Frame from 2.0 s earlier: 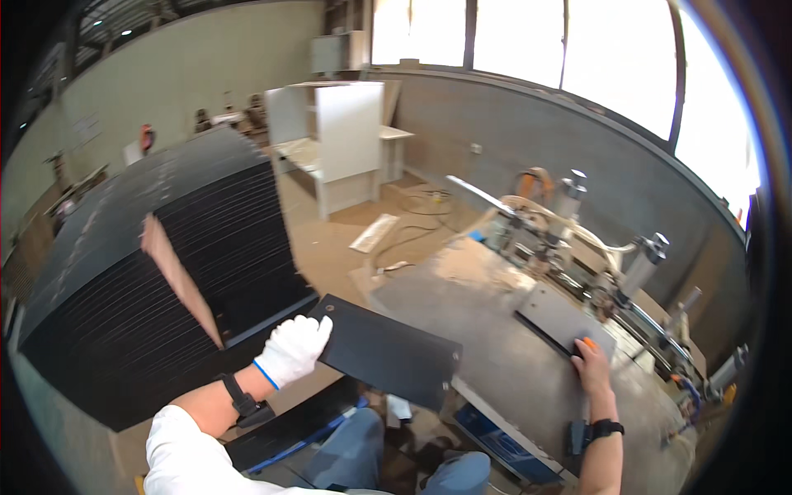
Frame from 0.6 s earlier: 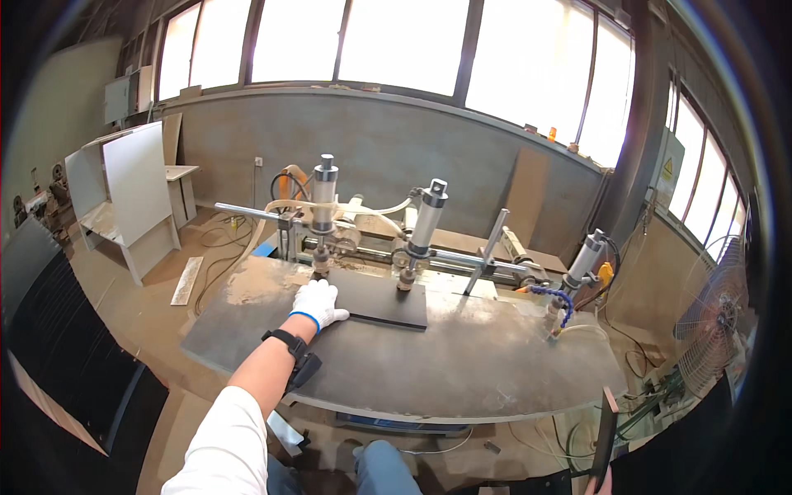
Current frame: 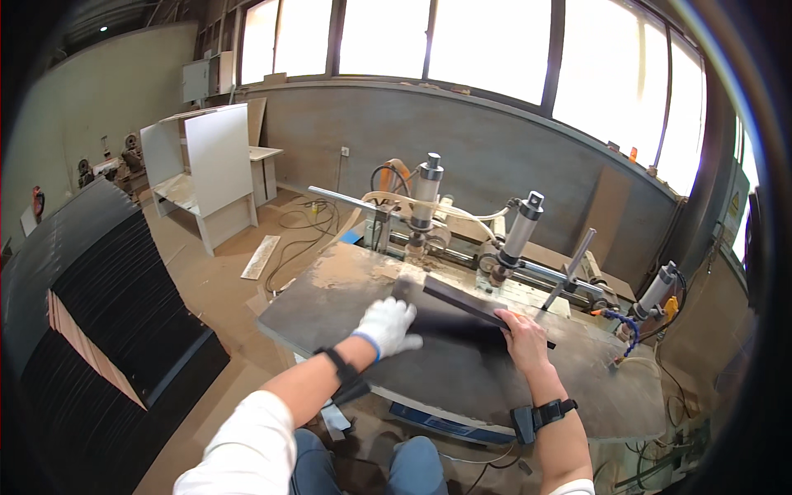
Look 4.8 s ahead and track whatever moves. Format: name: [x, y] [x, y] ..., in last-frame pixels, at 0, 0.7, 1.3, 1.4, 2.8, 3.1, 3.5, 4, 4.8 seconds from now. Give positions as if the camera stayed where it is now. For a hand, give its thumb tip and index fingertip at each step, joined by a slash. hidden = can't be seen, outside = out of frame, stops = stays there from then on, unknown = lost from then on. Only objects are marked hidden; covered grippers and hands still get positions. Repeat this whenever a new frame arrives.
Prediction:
black rectangular panel: [448, 324] [181, 351] [171, 378] [171, 378] hidden hidden hidden hidden hidden
black rectangular panel: [483, 309] [446, 294] [451, 297] [451, 297] [198, 352] [176, 357] [182, 357] stops
black rectangular panel: hidden hidden hidden hidden [447, 296] [453, 300] [453, 300] [453, 300] [287, 374]
left hand: [416, 343]/[406, 315] [164, 394]/[150, 373] [220, 366]/[205, 352] [321, 337]/[309, 316] [170, 388]/[160, 366] [171, 401]/[152, 389] [189, 373]/[172, 355] [425, 311]/[408, 293] [221, 384]/[226, 362]
right hand: [504, 333]/[499, 312] [463, 322]/[462, 300] unknown

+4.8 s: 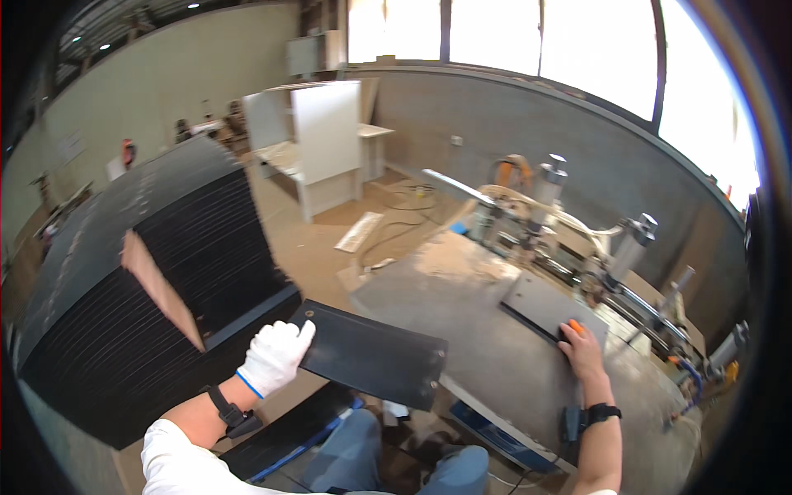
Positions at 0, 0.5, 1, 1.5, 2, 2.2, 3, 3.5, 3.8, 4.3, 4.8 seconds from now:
black rectangular panel: [369, 354] [257, 309] [251, 314] [251, 314] [251, 314] [251, 314] hidden hidden hidden hidden hidden
black rectangular panel: [553, 314] [549, 311] [549, 311] [549, 311] [478, 355] [370, 349] [250, 305] [251, 310] [251, 310] [251, 310] hidden
black rectangular panel: hidden hidden hidden outside [567, 333] [552, 313] [549, 313] [549, 313] [549, 313] [396, 352] [252, 303]
black rectangular panel: hidden hidden hidden hidden hidden hidden hidden hidden [643, 478] [556, 324] [541, 309]
left hand: [297, 350]/[308, 329] [237, 346]/[219, 334] [374, 318]/[367, 297] [518, 320]/[507, 297] [420, 379]/[421, 341] [299, 350]/[307, 332] [229, 339]/[217, 321] [514, 319]/[510, 296] [518, 324]/[507, 298] [330, 354]/[339, 329] [233, 342]/[213, 321]
right hand: [559, 348]/[563, 326] [595, 386]/[604, 357] outside unknown

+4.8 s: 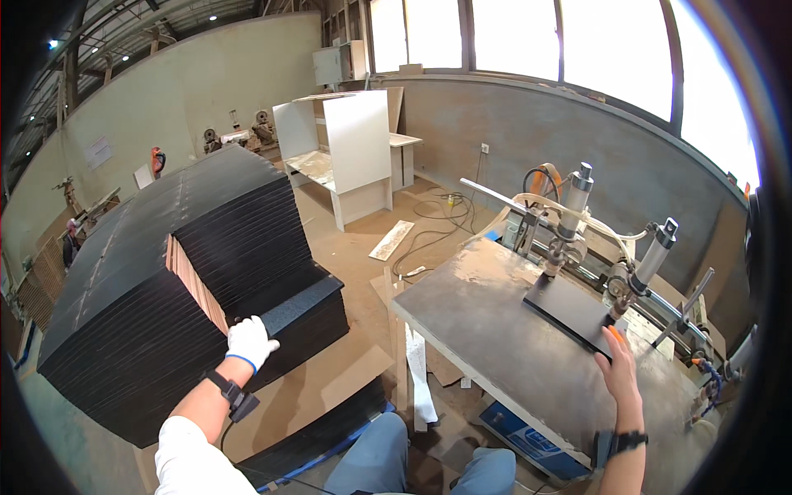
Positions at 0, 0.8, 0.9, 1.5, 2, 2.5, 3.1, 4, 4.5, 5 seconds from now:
black rectangular panel: [572, 312] [587, 316] [587, 316] [546, 349] [328, 309] [288, 302] [284, 305] [284, 305] hidden hidden
black rectangular panel: hidden hidden hidden [607, 344] [573, 310] [577, 314] [577, 314] [385, 342] [288, 296] hidden
left hand: [272, 345]/[253, 324] [542, 326]/[541, 304] [550, 325]/[545, 303] [493, 380]/[496, 342] [272, 328]/[274, 313] [261, 335]/[247, 324] [549, 324]/[543, 303] [314, 344]/[324, 322] [264, 329]/[247, 318] [414, 289]/[420, 267]

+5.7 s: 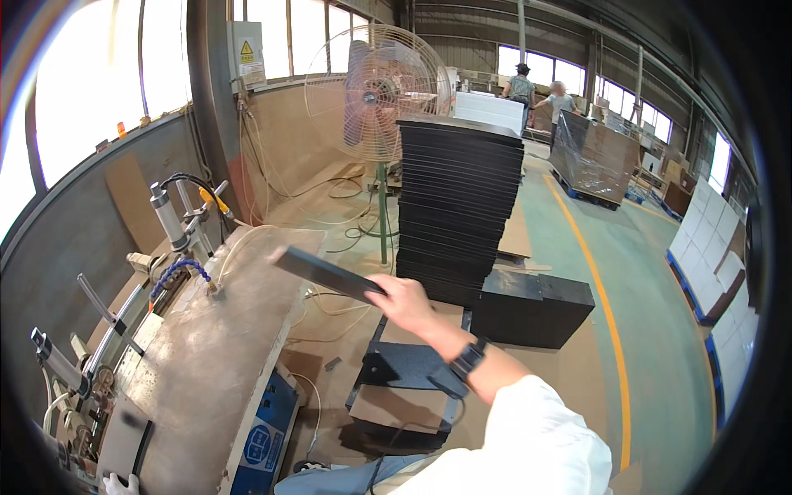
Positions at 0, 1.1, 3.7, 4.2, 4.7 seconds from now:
black rectangular panel: [337, 278] [126, 447] hidden outside outside
black rectangular panel: [415, 369] hidden [365, 288] [188, 411] [131, 435]
right hand: [368, 297]/[366, 284] [150, 445]/[134, 444] [392, 311]/[392, 299] [214, 390]/[198, 392] [156, 431]/[140, 426]

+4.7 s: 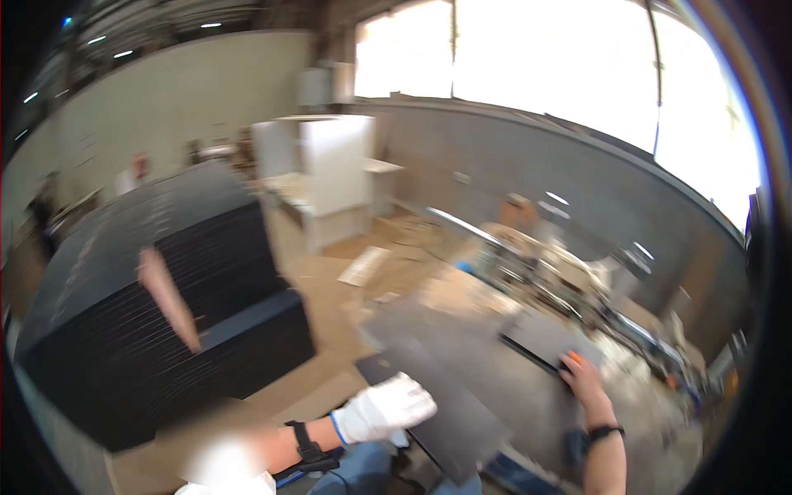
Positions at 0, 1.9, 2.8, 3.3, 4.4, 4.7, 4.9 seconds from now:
left hand: [412, 419]/[430, 407] [372, 392]/[376, 371] unknown
right hand: [560, 378]/[563, 360] outside unknown

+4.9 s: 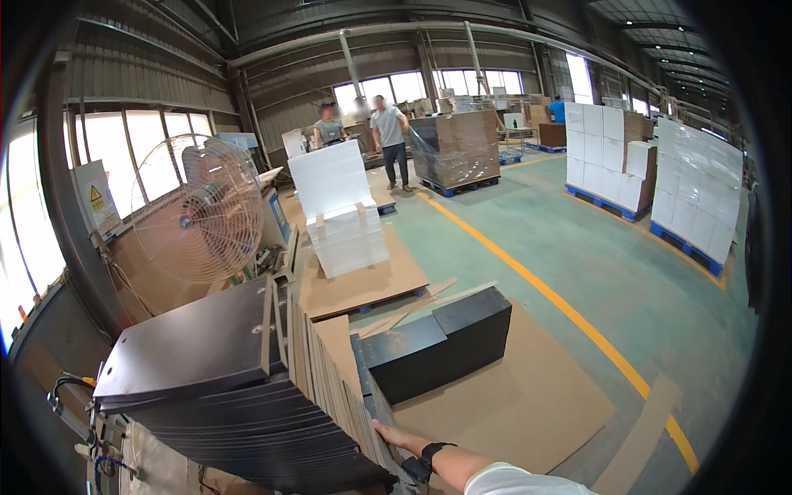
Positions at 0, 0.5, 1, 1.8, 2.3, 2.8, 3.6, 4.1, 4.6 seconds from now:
black rectangular panel: [188, 343] [186, 338] [191, 328] [234, 302] hidden hidden hidden hidden hidden
left hand: [301, 491]/[297, 483] outside unknown
right hand: [372, 418]/[368, 427] [381, 329]/[384, 302] [128, 405]/[102, 339] [180, 367]/[159, 347] unknown

